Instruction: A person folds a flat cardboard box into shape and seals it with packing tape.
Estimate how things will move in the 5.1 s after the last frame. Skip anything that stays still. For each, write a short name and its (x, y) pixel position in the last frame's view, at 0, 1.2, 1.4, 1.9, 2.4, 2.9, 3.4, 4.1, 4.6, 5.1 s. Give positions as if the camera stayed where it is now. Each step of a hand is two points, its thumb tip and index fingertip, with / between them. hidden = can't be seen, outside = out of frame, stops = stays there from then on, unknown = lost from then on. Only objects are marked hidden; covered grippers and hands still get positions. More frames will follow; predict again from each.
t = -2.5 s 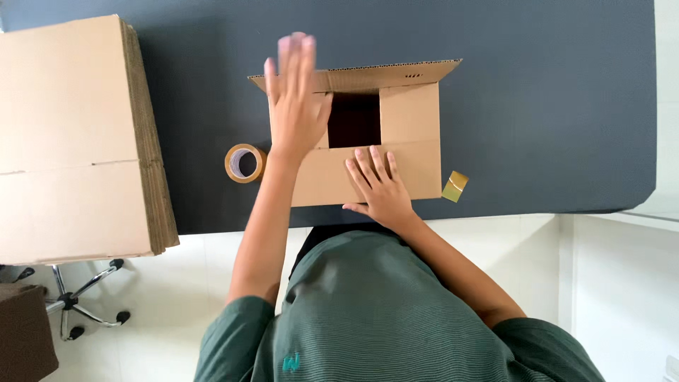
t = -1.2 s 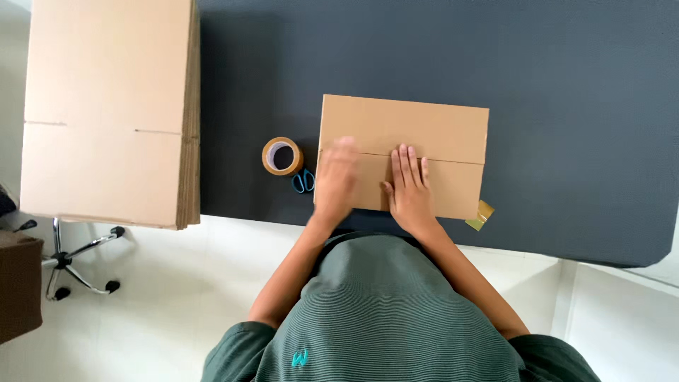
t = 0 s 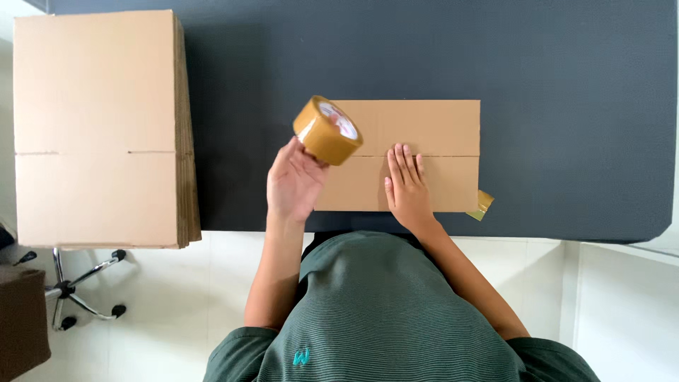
roll of brown packing tape: (328, 131) (384, 157) (382, 159) (380, 158) (379, 156) (378, 158) (373, 149) (373, 156) (378, 156) (372, 151)
left hand: (294, 141)/(309, 128) (391, 169)/(370, 145) (394, 161)/(381, 140) (379, 154)/(379, 148) (378, 151)/(380, 149) (373, 145)/(371, 150) (371, 156)/(372, 154) (338, 143)/(338, 146) (290, 148)/(293, 152) (290, 148)/(293, 153)
right hand: (387, 177)/(389, 152) (377, 179)/(396, 162) (375, 183)/(393, 163) (375, 188)/(392, 160) (376, 187)/(392, 160) (375, 186)/(390, 160) (370, 179)/(391, 158) (385, 161)/(395, 148) (392, 152)/(400, 141) (386, 149)/(393, 123)

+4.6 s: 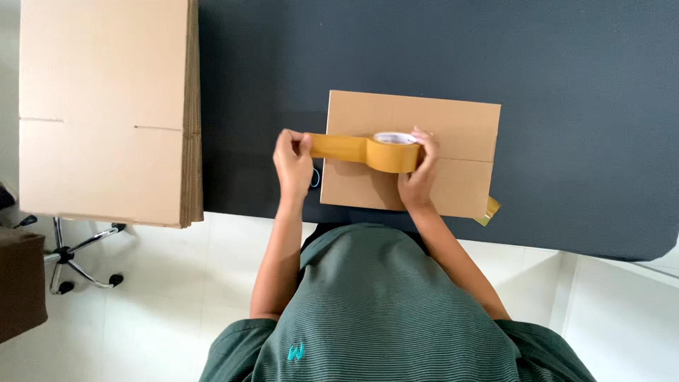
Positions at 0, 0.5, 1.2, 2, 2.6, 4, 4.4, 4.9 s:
brown cardboard box: (411, 155) (406, 155) (407, 151) (410, 154) (410, 155) (426, 156) stops
roll of brown packing tape: (393, 153) (387, 147) (383, 155) (382, 155) (381, 155) (530, 173) (519, 171) (516, 168)
left hand: (303, 136)/(305, 140) (302, 136)/(305, 141) (304, 139)/(309, 144) (322, 138)/(326, 143) (330, 151)/(318, 130) (373, 180)/(355, 112) (374, 179)/(355, 112) (419, 189)/(386, 145)
right hand: (408, 150)/(417, 140) (401, 146)/(412, 120) (405, 148)/(404, 127) (402, 149)/(400, 128) (402, 151)/(399, 129) (546, 173)/(547, 146) (534, 171)/(534, 146) (533, 167)/(529, 143)

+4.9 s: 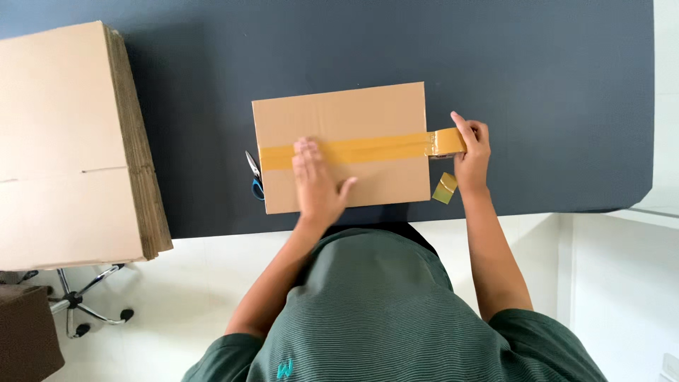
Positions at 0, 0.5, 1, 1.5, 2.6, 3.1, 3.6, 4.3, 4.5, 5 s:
brown cardboard box: (343, 149) (344, 150) (343, 149) (323, 152) (323, 152) (345, 144) (346, 151) (325, 152) (308, 155) (303, 159)
roll of brown packing tape: (451, 141) (452, 142) (456, 139) (452, 134) (452, 134) (452, 134) (452, 134) (428, 112) (400, 114) (303, 152)
blue and black scissors: (257, 178) (257, 178) (257, 178) (257, 178) (242, 177) (474, 181) (457, 132) (414, 143) (400, 150) (357, 156)
left hand: (357, 181)/(314, 145) (448, 191)/(422, 131) (455, 184)/(441, 131) (259, 189)/(239, 185) (240, 200)/(235, 195) (265, 141)/(242, 143) (263, 168)/(264, 164) (235, 177)/(243, 171) (222, 182)/(230, 172) (244, 159)/(240, 134)
right hand: (467, 137)/(453, 114) (468, 137)/(455, 115) (456, 156)/(470, 114) (349, 165)/(337, 148) (234, 191)/(235, 173) (462, 175)/(461, 176) (439, 137)/(444, 140) (423, 124)/(443, 119) (403, 127)/(432, 115) (317, 175)/(352, 158)

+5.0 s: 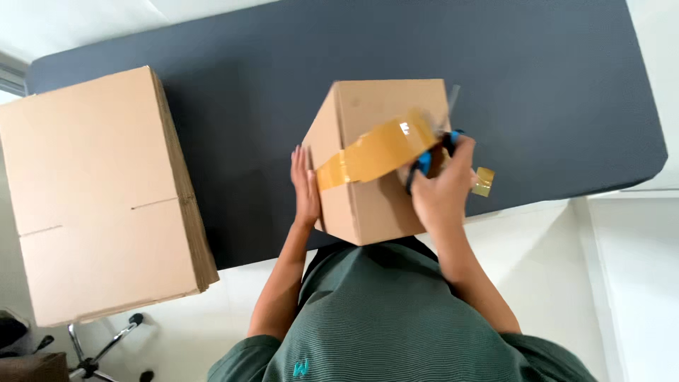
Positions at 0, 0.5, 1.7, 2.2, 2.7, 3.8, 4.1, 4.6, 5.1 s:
brown cardboard box: (373, 161) (346, 168) (350, 165) (345, 163) (371, 158) (384, 161) stops
roll of brown packing tape: (397, 143) (306, 158) (336, 162) (337, 153) (368, 148) (398, 144) (406, 142) (395, 128) (399, 136)
blue and black scissors: (439, 143) (361, 160) (391, 160) (394, 147) (425, 134) (447, 141) (453, 140) (470, 201) (402, 210)
left hand: (308, 173)/(303, 149) (314, 189)/(275, 144) (351, 208)/(304, 149) (291, 136)/(297, 99) (319, 195)/(338, 116) (362, 173)/(389, 109) (364, 162)/(395, 107) (369, 134)/(404, 112) (373, 157)/(414, 103)
right hand: (407, 165)/(441, 143) (318, 178)/(354, 143) (344, 168)/(365, 133) (364, 167)/(379, 134) (394, 150)/(408, 122) (420, 128)/(443, 130) (431, 122)/(449, 128) (446, 212)/(457, 174) (409, 226)/(422, 234)

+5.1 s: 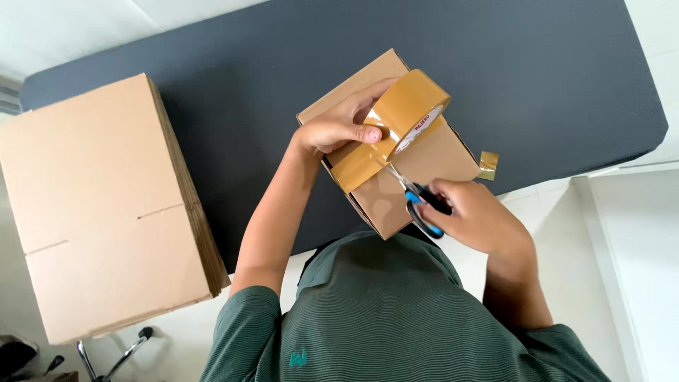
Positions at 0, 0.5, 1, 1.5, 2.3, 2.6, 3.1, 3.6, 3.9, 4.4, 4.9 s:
roll of brown packing tape: (407, 112) (407, 112) (409, 117) (408, 110) (400, 100) (389, 87) (395, 68) (535, 161) (475, 148) (442, 149) hidden
blue and black scissors: (412, 192) (400, 185) (402, 186) (402, 184) (412, 189) (431, 167) (515, 129) (460, 142) (461, 148) (480, 148) (480, 148)
left hand: (383, 135)/(418, 81) (380, 136)/(416, 82) (384, 144)/(421, 88) (386, 133)/(418, 80) (380, 122)/(401, 80) (362, 110)/(386, 80) (380, 102)/(391, 53) (541, 188)/(528, 132) (486, 164)/(462, 129) (456, 165)/(431, 134) (418, 230)/(402, 228)
right hand: (421, 207)/(434, 214) (410, 199)/(423, 214) (413, 205)/(416, 215) (408, 201)/(412, 211) (420, 203)/(427, 221) (431, 184)/(452, 194) (506, 145)/(519, 151) (470, 155)/(475, 152) (483, 163)/(481, 159) (508, 125)/(501, 122) (389, 137)/(377, 134)

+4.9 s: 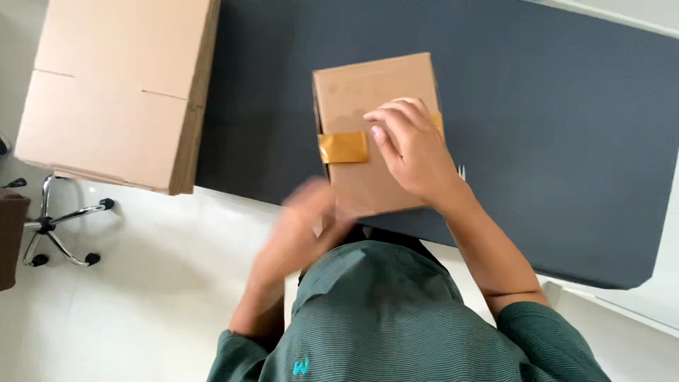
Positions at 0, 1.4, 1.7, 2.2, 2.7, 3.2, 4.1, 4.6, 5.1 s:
brown cardboard box: (380, 136) (382, 136) (383, 137) (386, 140) (387, 139) (386, 142) (356, 123) (364, 139) (350, 137)
left hand: (354, 224)/(342, 214) (353, 176)/(304, 106) (358, 182)/(322, 110) (358, 185)/(335, 128) (367, 196)/(348, 138) (388, 185)/(373, 131) (382, 141)/(363, 99) (339, 138)/(319, 107) (279, 125)/(262, 118)
right hand: (376, 130)/(368, 121) (362, 137)/(368, 145) (368, 137)/(374, 147) (368, 138)/(375, 148) (370, 136)/(380, 147) (417, 145)/(430, 132) (425, 151)/(409, 146) (416, 194)/(413, 194) (440, 147)/(460, 132)

